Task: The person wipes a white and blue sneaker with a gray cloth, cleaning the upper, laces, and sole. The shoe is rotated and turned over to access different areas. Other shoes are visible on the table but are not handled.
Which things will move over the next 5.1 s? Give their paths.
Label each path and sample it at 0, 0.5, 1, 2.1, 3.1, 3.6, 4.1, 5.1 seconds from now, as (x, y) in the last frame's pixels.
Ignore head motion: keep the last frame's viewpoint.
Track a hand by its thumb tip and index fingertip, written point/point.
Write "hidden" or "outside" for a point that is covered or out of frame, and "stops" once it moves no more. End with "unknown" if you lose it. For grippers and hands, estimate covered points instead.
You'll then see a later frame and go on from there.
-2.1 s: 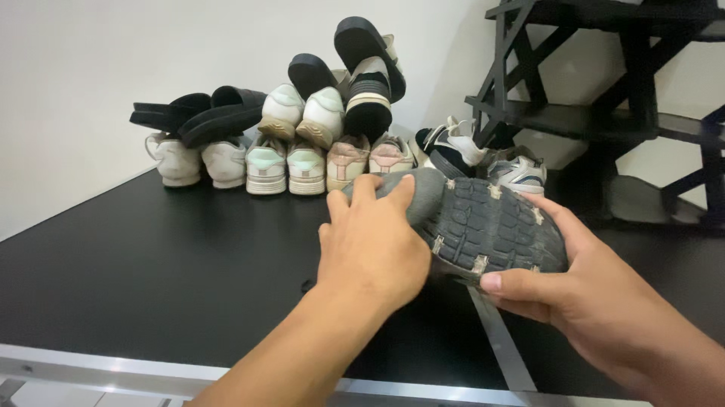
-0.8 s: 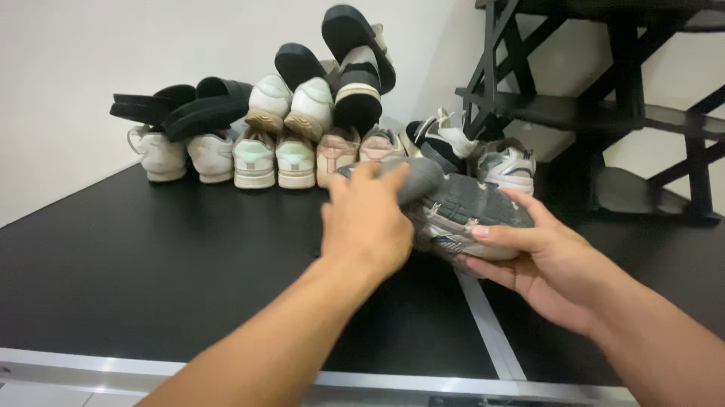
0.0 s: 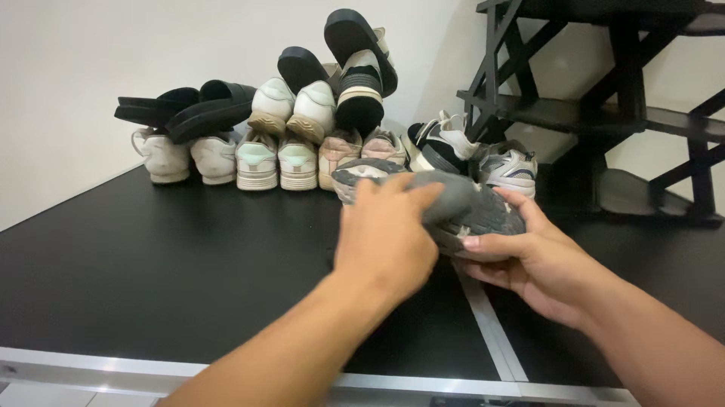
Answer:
white and blue sneaker: (442, 211) (430, 205) (473, 226) (477, 241) (481, 253) (483, 251) (488, 251) (503, 229)
gray cloth: (439, 197) (477, 194) (362, 174) (396, 217) (416, 210) (434, 218) (452, 220) (425, 191)
left hand: (412, 231)/(435, 187) (462, 234)/(469, 188) (347, 193)/(344, 154) (403, 268)/(408, 200) (411, 265)/(418, 208) (422, 277)/(432, 210) (437, 294)/(445, 218) (450, 282)/(454, 188)
right hand: (471, 242)/(487, 192) (478, 241)/(495, 189) (524, 247)/(549, 219) (552, 239)/(539, 276) (544, 251)/(544, 283) (550, 246)/(541, 280) (566, 240)/(545, 272) (588, 217)/(553, 245)

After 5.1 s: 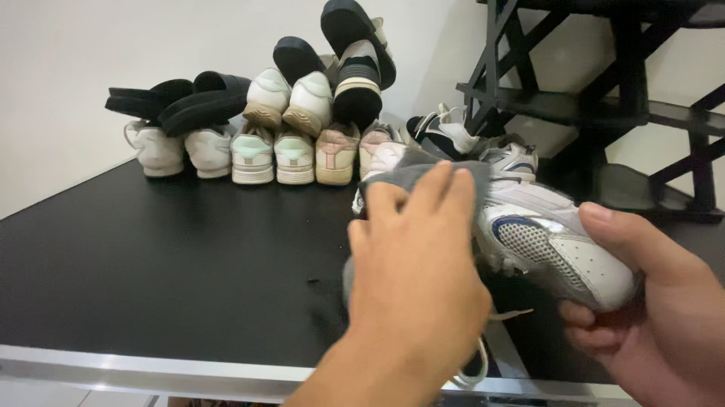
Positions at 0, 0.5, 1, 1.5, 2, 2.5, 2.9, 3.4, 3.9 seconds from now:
white and blue sneaker: (504, 226) (501, 224) (495, 229) (507, 224) (497, 227) (493, 200) (485, 210) (485, 214) (472, 198)
gray cloth: (425, 187) (388, 163) (373, 170) (366, 168) (439, 175) (521, 192) (540, 217) (551, 220) (537, 204)
left hand: (450, 281)/(454, 183) (423, 243)/(429, 156) (373, 226)/(369, 145) (352, 217)/(358, 143) (425, 262)/(442, 170) (539, 308)/(537, 193) (542, 327)/(546, 246) (563, 322)/(546, 251) (550, 271)/(539, 214)
right hand: (592, 214)/(555, 243) (594, 217)/(546, 241) (593, 226)/(544, 246) (611, 219)/(555, 242) (581, 217)/(522, 231) (577, 223)/(509, 233) (563, 242)/(503, 256) (569, 230)/(510, 241) (550, 213)/(492, 230)

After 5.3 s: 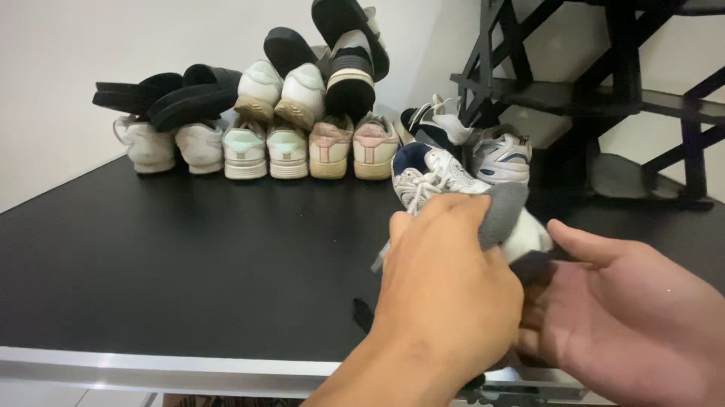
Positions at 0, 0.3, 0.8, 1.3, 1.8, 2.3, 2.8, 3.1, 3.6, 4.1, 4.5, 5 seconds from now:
white and blue sneaker: (470, 206) (474, 207) (486, 209) (474, 200) (484, 186) (495, 164) (495, 182) (494, 176) (495, 179) (500, 193) stops
gray cloth: (498, 217) (531, 230) (402, 140) (396, 153) (406, 146) (407, 112) (380, 92) (425, 140) (428, 134) (400, 114) (394, 110) (432, 149)
left hand: (495, 248)/(493, 208) (510, 263)/(526, 237) (408, 155)/(404, 126) (402, 172)/(385, 141) (409, 175)/(410, 157) (419, 131)/(414, 102) (389, 112)/(369, 71) (430, 167)/(413, 135) (415, 178)/(410, 132) (406, 130)/(396, 93) (405, 132)/(378, 83) (440, 174)/(431, 134)
right hand: (524, 200)/(443, 233) (554, 213)/(502, 250) (556, 243)/(503, 256) (538, 229)/(487, 236) (557, 207)/(515, 213) (581, 206)/(529, 209) (577, 240)/(529, 231) (572, 222)/(518, 212) (572, 235)/(518, 221) (573, 248)/(518, 228) (578, 252)/(521, 232) (573, 245)/(534, 223)

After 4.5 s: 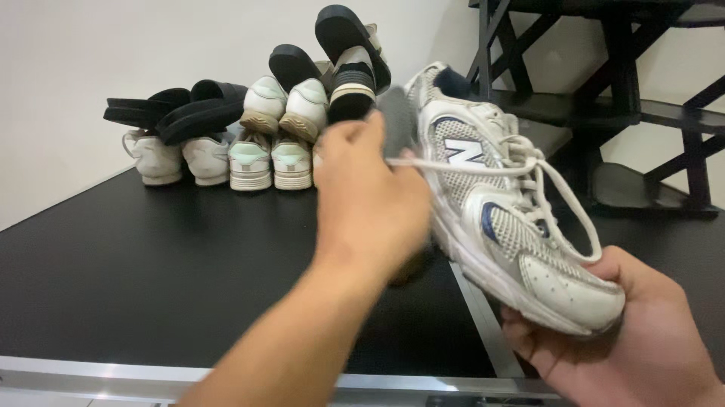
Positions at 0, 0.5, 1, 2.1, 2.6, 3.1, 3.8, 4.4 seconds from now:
white and blue sneaker: (498, 203) (501, 204) (502, 194) (490, 236) (483, 248) (484, 255) (487, 255) (494, 233)
gray cloth: (394, 130) (430, 167) (445, 174) (325, 202) (394, 178) (382, 215) (438, 202) (426, 198)
left hand: (405, 151)/(379, 104) (439, 191)/(430, 153) (453, 203)/(453, 185) (343, 154)/(360, 143) (387, 199)/(404, 169) (423, 233)/(418, 220) (422, 220)/(413, 211) (417, 235)/(427, 197)
right hand: (576, 266)/(521, 246) (572, 259)/(533, 237) (563, 248)/(520, 223) (576, 287)/(551, 211) (560, 268)/(538, 202) (557, 275)/(534, 210) (546, 280)/(562, 218) (549, 231)/(554, 205)

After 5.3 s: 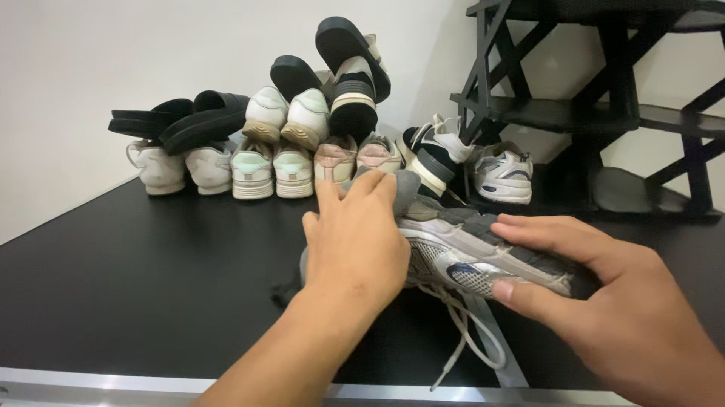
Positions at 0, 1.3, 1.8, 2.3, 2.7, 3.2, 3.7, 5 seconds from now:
white and blue sneaker: (476, 249) (466, 246) (469, 247) (461, 246) (463, 241) (460, 241) (467, 241) (461, 237)
gray cloth: (397, 194) (312, 278) (429, 199) (431, 198) (438, 218) (435, 219) (443, 207) (439, 232)
left hand: (389, 233)/(398, 181) (433, 304)/(420, 262) (467, 236)/(440, 200) (446, 228)/(424, 213) (443, 263)/(423, 238) (436, 258)/(419, 249) (456, 246)/(439, 222) (437, 263)/(431, 230)
right hand: (496, 288)/(499, 238) (477, 323)/(507, 215) (495, 328)/(508, 216) (485, 328)/(500, 208) (492, 319)/(505, 203) (488, 316)/(511, 199) (484, 324)/(513, 195) (498, 298)/(520, 226)

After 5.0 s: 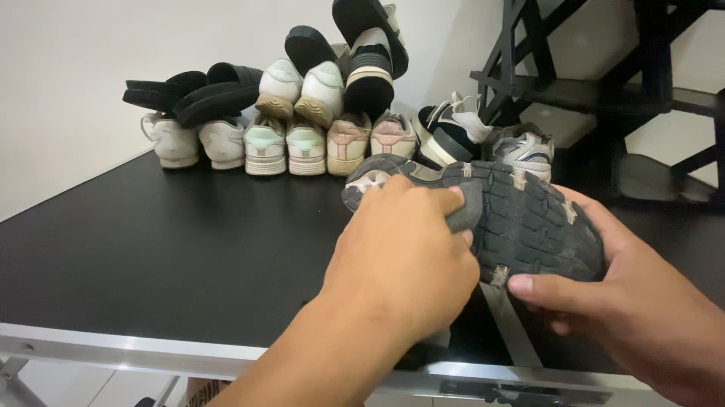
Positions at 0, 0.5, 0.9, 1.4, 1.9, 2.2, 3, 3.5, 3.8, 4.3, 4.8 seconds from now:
white and blue sneaker: (481, 220) (486, 212) (483, 212) (491, 202) (490, 203) (492, 205) (488, 199) (515, 193) (529, 196) (531, 193) (509, 193)
gray cloth: (462, 213) (465, 178) (461, 170) (437, 181) (448, 357) (470, 170) (470, 356) (486, 327) (501, 314) (507, 150) (492, 169)
left hand: (460, 243)/(453, 211) (458, 206)/(462, 169) (447, 198)/(457, 154) (476, 247)/(464, 207) (468, 263)/(467, 224) (456, 190)/(466, 170) (514, 273)/(499, 217) (507, 219)/(518, 187) (502, 207)/(519, 173) (492, 175)/(489, 137) (477, 191)/(483, 156)
right hand: (518, 283)/(544, 211) (515, 258)/(532, 200) (501, 272)/(533, 203) (503, 246)/(532, 185) (514, 242)/(538, 190) (508, 255)/(538, 193) (499, 269)/(509, 181) (498, 254)/(513, 159) (499, 263)/(505, 147) (480, 252)/(486, 148) (475, 261)/(492, 159)

